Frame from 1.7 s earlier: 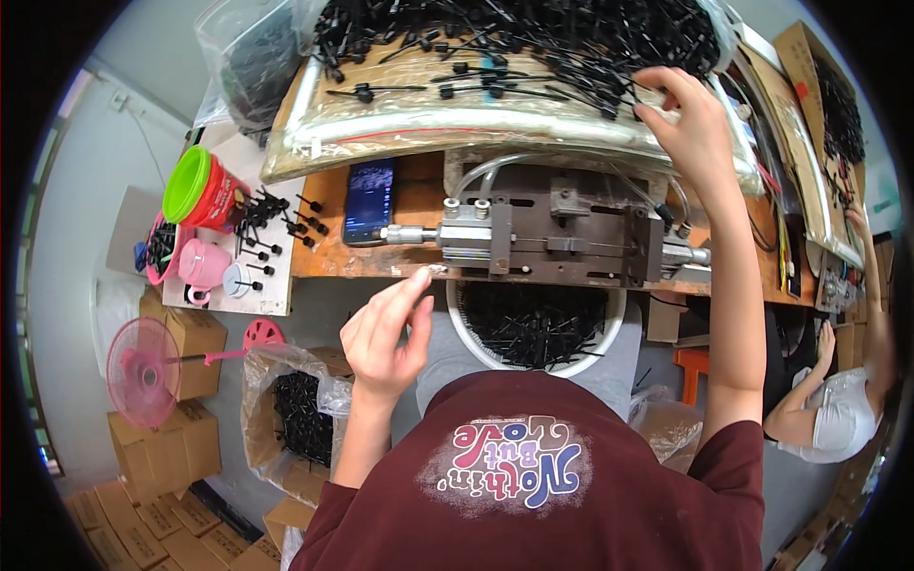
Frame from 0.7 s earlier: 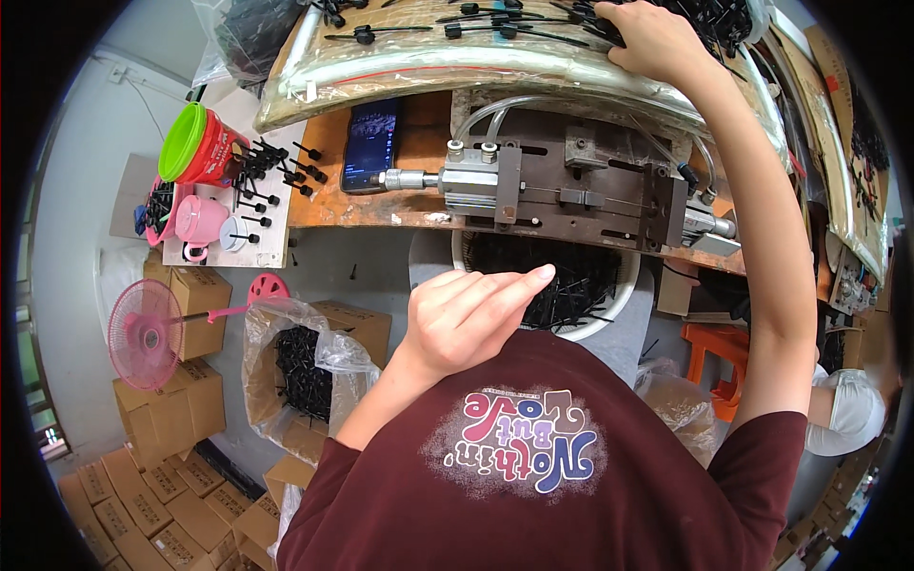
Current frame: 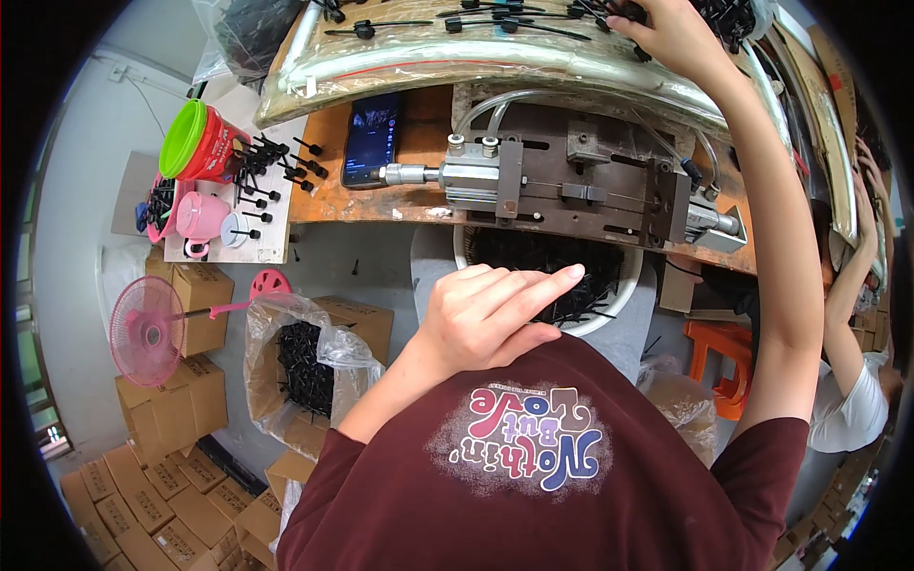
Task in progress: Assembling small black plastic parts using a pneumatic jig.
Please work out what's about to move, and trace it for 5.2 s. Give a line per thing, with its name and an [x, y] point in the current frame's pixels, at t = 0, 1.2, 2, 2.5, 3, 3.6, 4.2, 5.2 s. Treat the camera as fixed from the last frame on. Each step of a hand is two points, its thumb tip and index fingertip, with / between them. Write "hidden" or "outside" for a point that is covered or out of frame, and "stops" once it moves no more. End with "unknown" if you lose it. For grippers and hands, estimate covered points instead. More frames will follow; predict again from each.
bunch of black plastic wands: [617, 17] [660, 130] [661, 247] [666, 277] [659, 283] [661, 265] [668, 255] [671, 275]
black plastic wand with cap: hidden hidden hidden hidden [650, 285] [635, 281] [576, 193] [584, 192]
left hand: [561, 332]/[565, 269] [602, 210]/[633, 158] [576, 266]/[582, 243] [576, 250]/[580, 230] [576, 252]/[580, 231] [603, 317]/[619, 294] [573, 263]/[579, 243] [588, 269]/[597, 233]
right hand: [615, 25]/[621, 7] [653, 139]/[635, 137] [671, 251]/[663, 236] [672, 269]/[679, 249] [645, 273]/[655, 257] [637, 261]/[637, 237] [678, 250]/[689, 220] [689, 261]/[675, 250]

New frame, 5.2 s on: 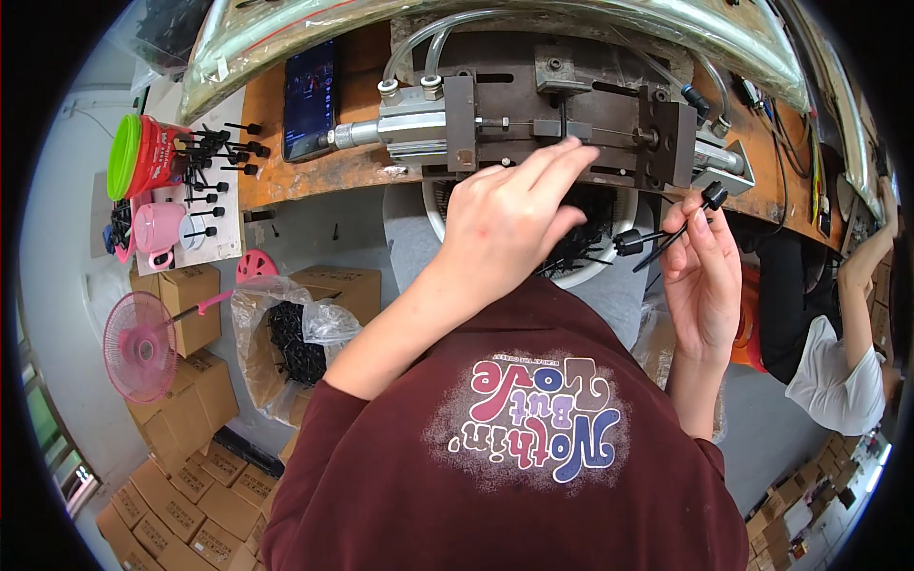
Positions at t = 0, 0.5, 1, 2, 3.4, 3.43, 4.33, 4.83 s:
bunch of black plastic wands: [680, 228] [667, 214] [715, 197] [593, 166] hidden hidden hidden hidden
black plastic wand with cap: [651, 237] [636, 270] [564, 126] [556, 201] hidden hidden hidden hidden
left hand: [576, 221]/[585, 178] [600, 322]/[632, 274] [560, 201]/[566, 178] [545, 265]/[555, 237] [550, 297]/[546, 272] [547, 296]/[543, 272] [562, 259]/[569, 233] [600, 107]/[621, 43]
right hand: [702, 212]/[684, 198] [686, 205]/[665, 194] [758, 235]/[727, 167] [590, 226]/[595, 204] outside outside unknown

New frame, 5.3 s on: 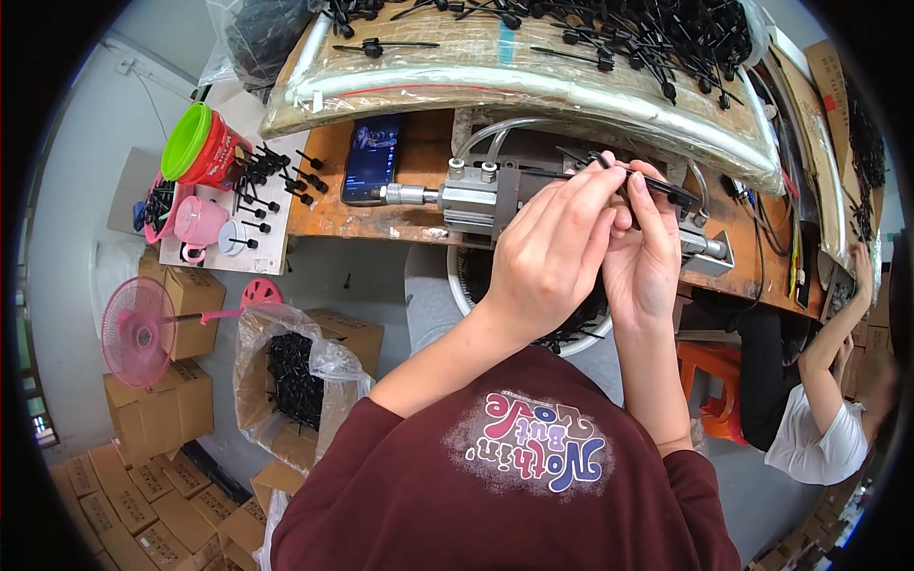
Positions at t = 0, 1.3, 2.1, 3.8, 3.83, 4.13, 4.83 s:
bunch of black plastic wands: [643, 178] [660, 213] [660, 259] [674, 270] [675, 270] [676, 262] [645, 251]
black plastic wand with cap: hidden [550, 191] [578, 214] hidden hidden hidden hidden
left hand: [605, 210]/[610, 167] [569, 247]/[575, 220] [562, 271]/[571, 256] [564, 274]/[570, 257] [564, 275]/[569, 258] [568, 274]/[572, 256] [613, 279]/[629, 244]
right hand: [640, 184]/[636, 160] [656, 212]/[653, 195] [662, 259]/[652, 244] [675, 266]/[677, 257] [676, 266]/[678, 257] [687, 261]/[686, 248] [629, 243]/[628, 231]

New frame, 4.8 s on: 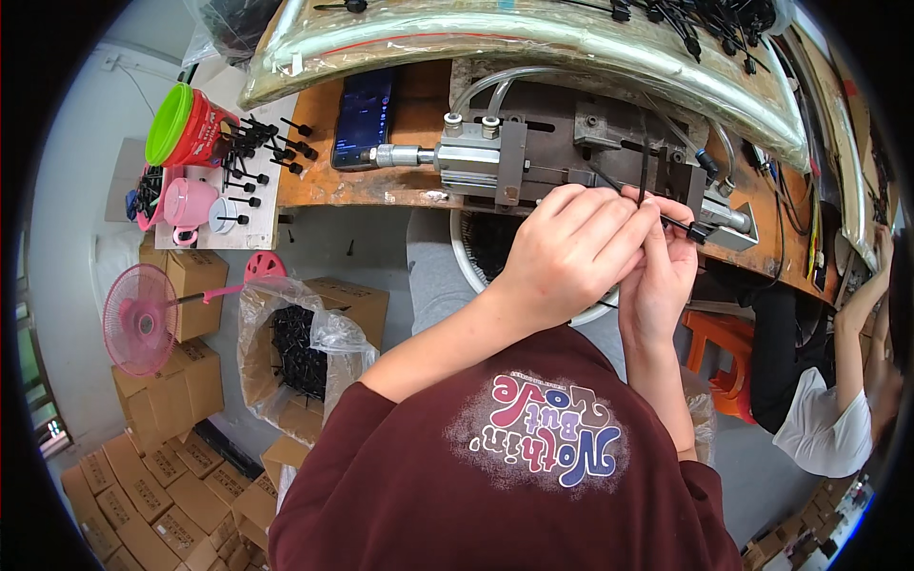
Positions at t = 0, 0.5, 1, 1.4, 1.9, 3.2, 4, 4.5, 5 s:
bunch of black plastic wands: [668, 220] [686, 233] [701, 257] [693, 259] [696, 238] [630, 210] hidden hidden hidden
black plastic wand with cap: [643, 183] [610, 179] [593, 176] [593, 176] [590, 193] hidden hidden hidden hidden
black plastic wand with cap: hidden hidden hidden [687, 291] [661, 278] [592, 177] [590, 253] [605, 295] [518, 261]
left hand: [632, 250]/[652, 212] [596, 244]/[610, 207] [578, 242]/[586, 221] [582, 241]/[586, 222] [624, 323]/[646, 266] [583, 239]/[587, 220] [587, 274]/[599, 254] [596, 324]/[595, 306] [518, 280]/[514, 261]
right hand: [651, 210]/[649, 197] [672, 223]/[674, 209] [678, 252]/[690, 239] [666, 257]/[688, 259] [661, 256]/[670, 256] [610, 274]/[619, 252] [590, 313]/[614, 275] [636, 243]/[612, 239] [701, 34]/[671, 9]

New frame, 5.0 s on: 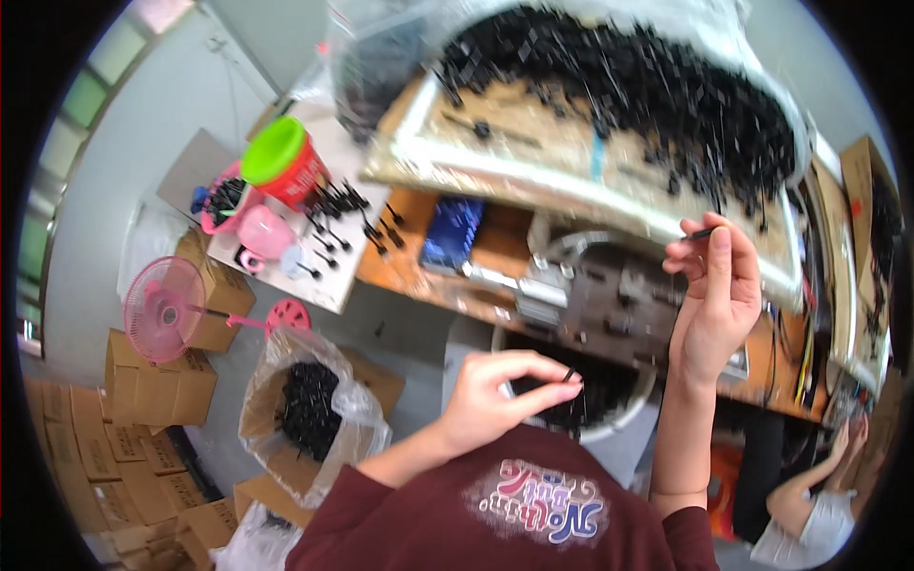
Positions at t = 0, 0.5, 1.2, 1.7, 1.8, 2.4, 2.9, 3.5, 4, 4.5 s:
black plastic wand with cap: [568, 380] [341, 324] [321, 276] hidden hidden hidden hidden hidden hidden hidden
bunch of black plastic wands: hidden hidden hidden hidden hidden hidden [695, 179] [703, 168] [700, 188] [735, 199]
left hand: [566, 393]/[565, 379] [358, 315]/[351, 311] [329, 278]/[321, 276] [356, 297]/[342, 280] [405, 301]/[393, 277] [568, 367]/[579, 347] [578, 374]/[596, 361] [571, 378]/[584, 358] [582, 402]/[592, 360] [598, 408]/[603, 353]
right hand: [722, 236]/[708, 213] [482, 22]/[482, 11] [630, 331]/[623, 319] [720, 308]/[720, 291] [735, 274]/[741, 259] [703, 187]/[711, 152] [705, 196]/[700, 167] [698, 196]/[701, 172] [701, 206]/[703, 184] [732, 183]/[733, 163]

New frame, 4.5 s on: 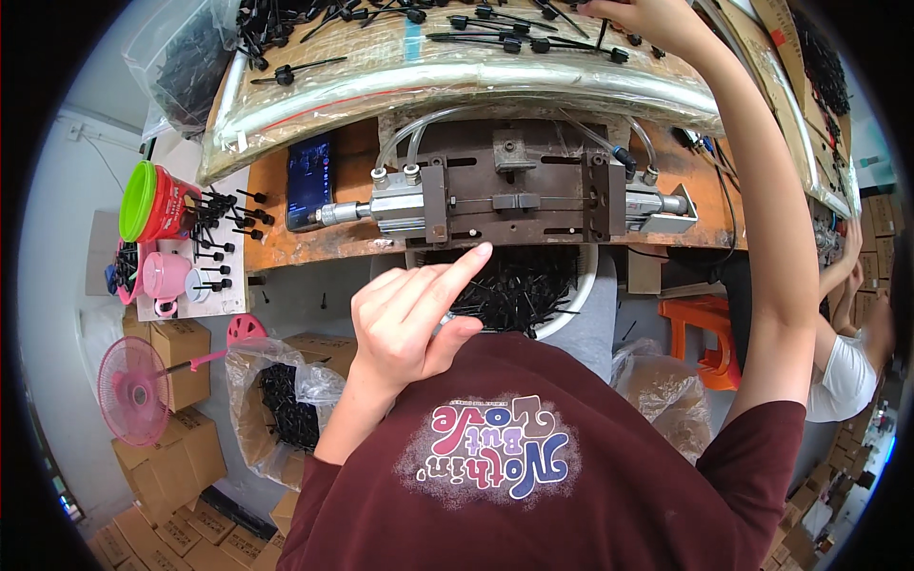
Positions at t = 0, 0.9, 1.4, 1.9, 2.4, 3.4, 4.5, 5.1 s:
bunch of black plastic wands: [603, 26] [595, 188] [650, 186] [633, 225] [609, 274] [630, 262] [588, 261] [623, 255]
black plastic wand with cap: hidden [546, 240] [510, 200] [514, 196] hidden hidden hidden hidden
black plastic wand with cap: hidden hidden [649, 147] [621, 199] [574, 260] [513, 204] hidden hidden
black plastic wand with cap: hidden hidden hidden hidden hidden hidden [572, 254] [512, 199]
left hand: [484, 317]/[476, 247] [517, 289]/[523, 238] [510, 265]/[515, 243] [513, 262]/[519, 239] [487, 269]/[483, 222] [521, 269]/[519, 251] [547, 312]/[557, 287] [523, 260]/[515, 241]
right hand: [590, 9]/outside [598, 199]/[583, 177] [630, 190]/[622, 171] [611, 236]/[610, 212] [589, 281]/[582, 259] [615, 252]/[616, 241] [579, 252]/[560, 237] [625, 249]/[607, 232]

